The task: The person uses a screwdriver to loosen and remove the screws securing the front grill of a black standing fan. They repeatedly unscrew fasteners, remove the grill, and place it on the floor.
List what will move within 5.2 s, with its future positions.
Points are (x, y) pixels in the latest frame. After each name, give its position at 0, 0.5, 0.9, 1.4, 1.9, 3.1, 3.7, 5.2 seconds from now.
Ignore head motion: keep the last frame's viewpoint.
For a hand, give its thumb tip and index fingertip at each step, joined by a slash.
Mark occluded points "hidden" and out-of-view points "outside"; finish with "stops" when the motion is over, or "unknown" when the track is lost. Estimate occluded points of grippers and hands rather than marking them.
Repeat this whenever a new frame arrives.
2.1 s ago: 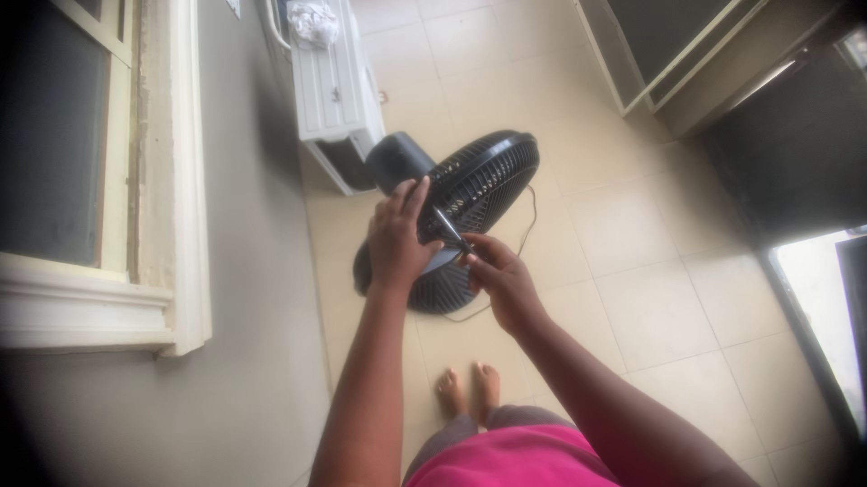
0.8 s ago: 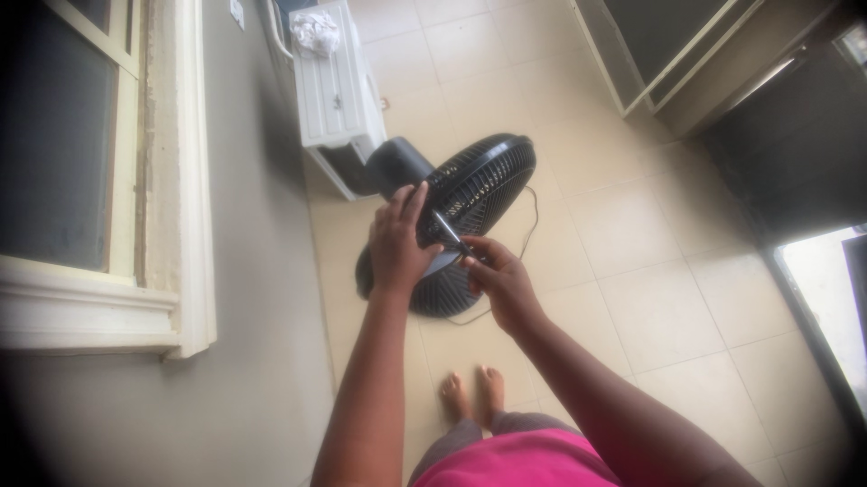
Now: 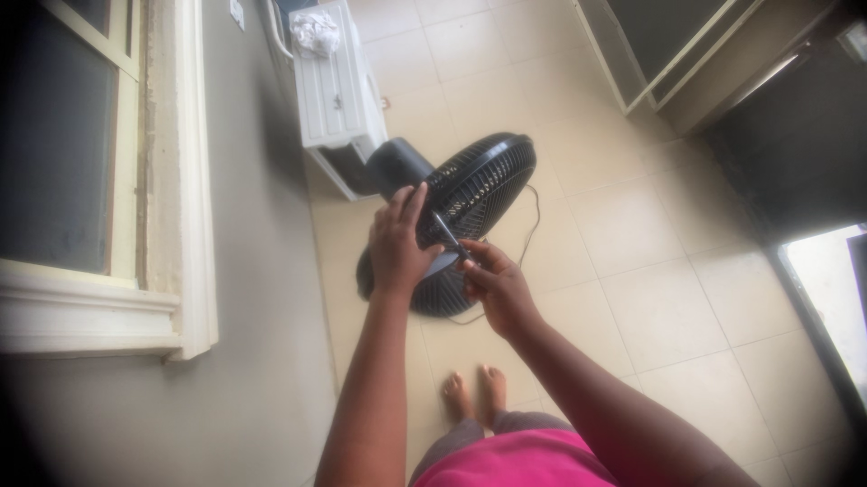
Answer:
right hand: (467, 264)/(461, 245) (465, 264)/(460, 247) (468, 244)/(462, 242) (464, 242)/(475, 241) (466, 238)/(460, 250) (468, 243)/(466, 238) (462, 251)/(462, 252) (467, 248)/(460, 263)

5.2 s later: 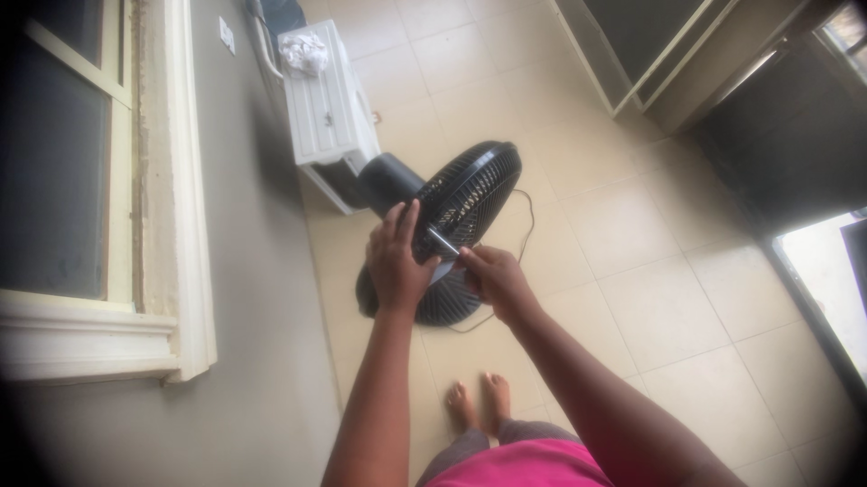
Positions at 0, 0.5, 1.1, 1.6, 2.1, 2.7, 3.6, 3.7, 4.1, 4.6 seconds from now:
black-handled screwdriver: (459, 253) (461, 251) (458, 257) (458, 258) (458, 258) (459, 256) (467, 256) (469, 252) (499, 248) (546, 250)
left hand: (439, 259)/(415, 202) (438, 258)/(414, 202) (438, 260)/(414, 203) (438, 257)/(413, 202) (439, 260)/(412, 204) (420, 228)/(424, 225) (420, 230)/(413, 232) (408, 231)/(407, 233) (432, 249)/(438, 239) (502, 243)/(508, 231)
right hand: (463, 252)/(457, 266) (458, 258)/(465, 247) (469, 250)/(455, 265) (462, 255)/(451, 265) (463, 257)/(457, 259) (457, 261)/(458, 254) (467, 262)/(468, 254) (470, 257)/(468, 250) (502, 251)/(501, 244) (552, 252)/(547, 248)

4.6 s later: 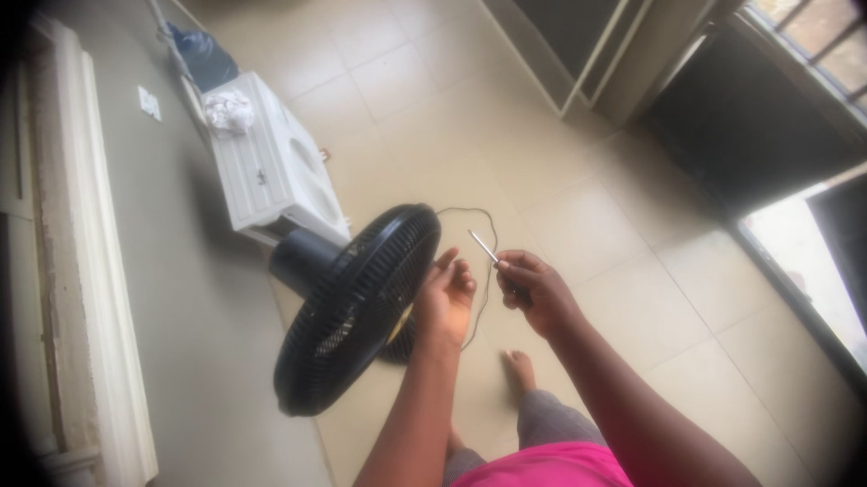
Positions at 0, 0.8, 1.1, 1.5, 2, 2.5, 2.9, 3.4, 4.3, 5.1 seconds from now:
black-handled screwdriver: (497, 262) (479, 251) (462, 243) stops
left hand: (451, 263)/(456, 248) (430, 229)/(426, 222) (423, 218)/(416, 208) (425, 219)/(422, 206) stops
right hand: (503, 264)/(499, 260) (483, 253)/(476, 249) (468, 246)/(457, 241) (469, 244)/(461, 242) (469, 246)/(460, 243) (467, 245)/(459, 243) (467, 246)/(459, 245) (464, 244)/(459, 238) (459, 240)/(464, 252) (458, 240)/(466, 244)

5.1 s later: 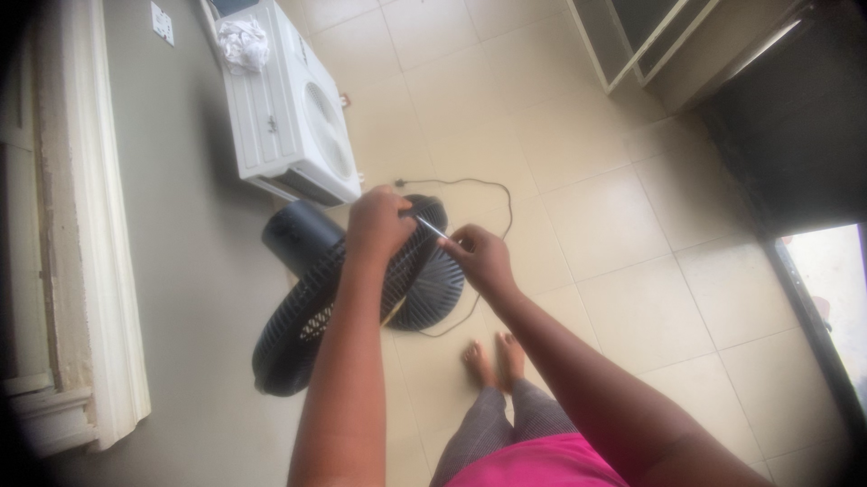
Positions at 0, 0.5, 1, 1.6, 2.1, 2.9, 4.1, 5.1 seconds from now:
right hand: (442, 241)/(452, 246) (443, 246)/(457, 248) (451, 231)/(443, 254) (447, 245)/(455, 244) (450, 234)/(448, 255) (461, 227)/(452, 248) (467, 223)/(460, 233) (472, 228)/(466, 231)

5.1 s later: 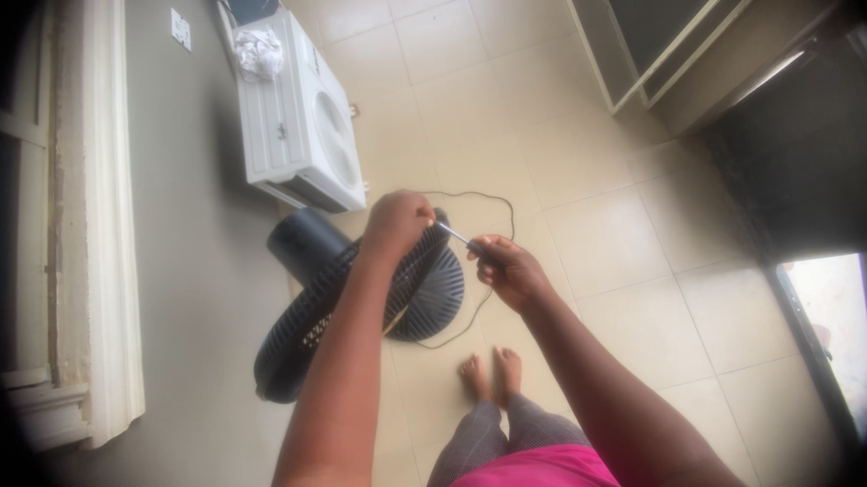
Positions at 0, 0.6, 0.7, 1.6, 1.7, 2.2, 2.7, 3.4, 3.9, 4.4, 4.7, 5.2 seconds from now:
black-handled screwdriver: (471, 245) (462, 269) (452, 282) (375, 369) (368, 377) (347, 360) (345, 358) (334, 362) (342, 361) (340, 359) (342, 353) (337, 363)
left hand: (430, 217)/(431, 217) (382, 308)/(388, 327) (376, 331)/(384, 351) (328, 354)/(324, 345) (325, 345)/(316, 333) (305, 335)/(302, 316) (308, 339)/(303, 316) stops
right hand: (484, 241)/(478, 244) (479, 260)/(470, 268) (469, 272)/(460, 280) (389, 375)/(381, 364) (385, 380)/(377, 370) (359, 368)/(354, 354) (356, 365)/(349, 352) (344, 363)/(331, 366) (350, 360)/(334, 371) (349, 349)/(341, 371) (340, 351)/(351, 362) (347, 349)/(334, 374)

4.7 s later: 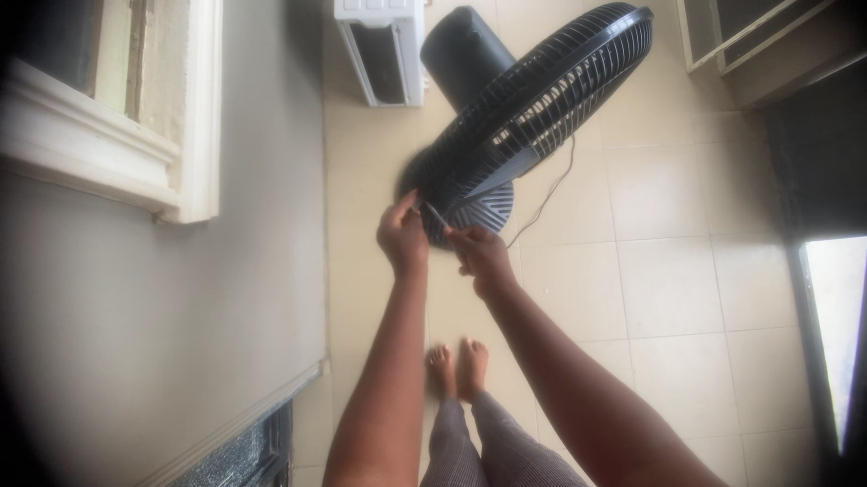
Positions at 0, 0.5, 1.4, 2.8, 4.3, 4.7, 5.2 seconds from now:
right hand: (448, 227)/(454, 241) (461, 224)/(442, 247) (457, 226)/(446, 240) (465, 236)/(459, 235) (455, 234)/(436, 243) (454, 230)/(437, 237) (456, 226)/(442, 237)

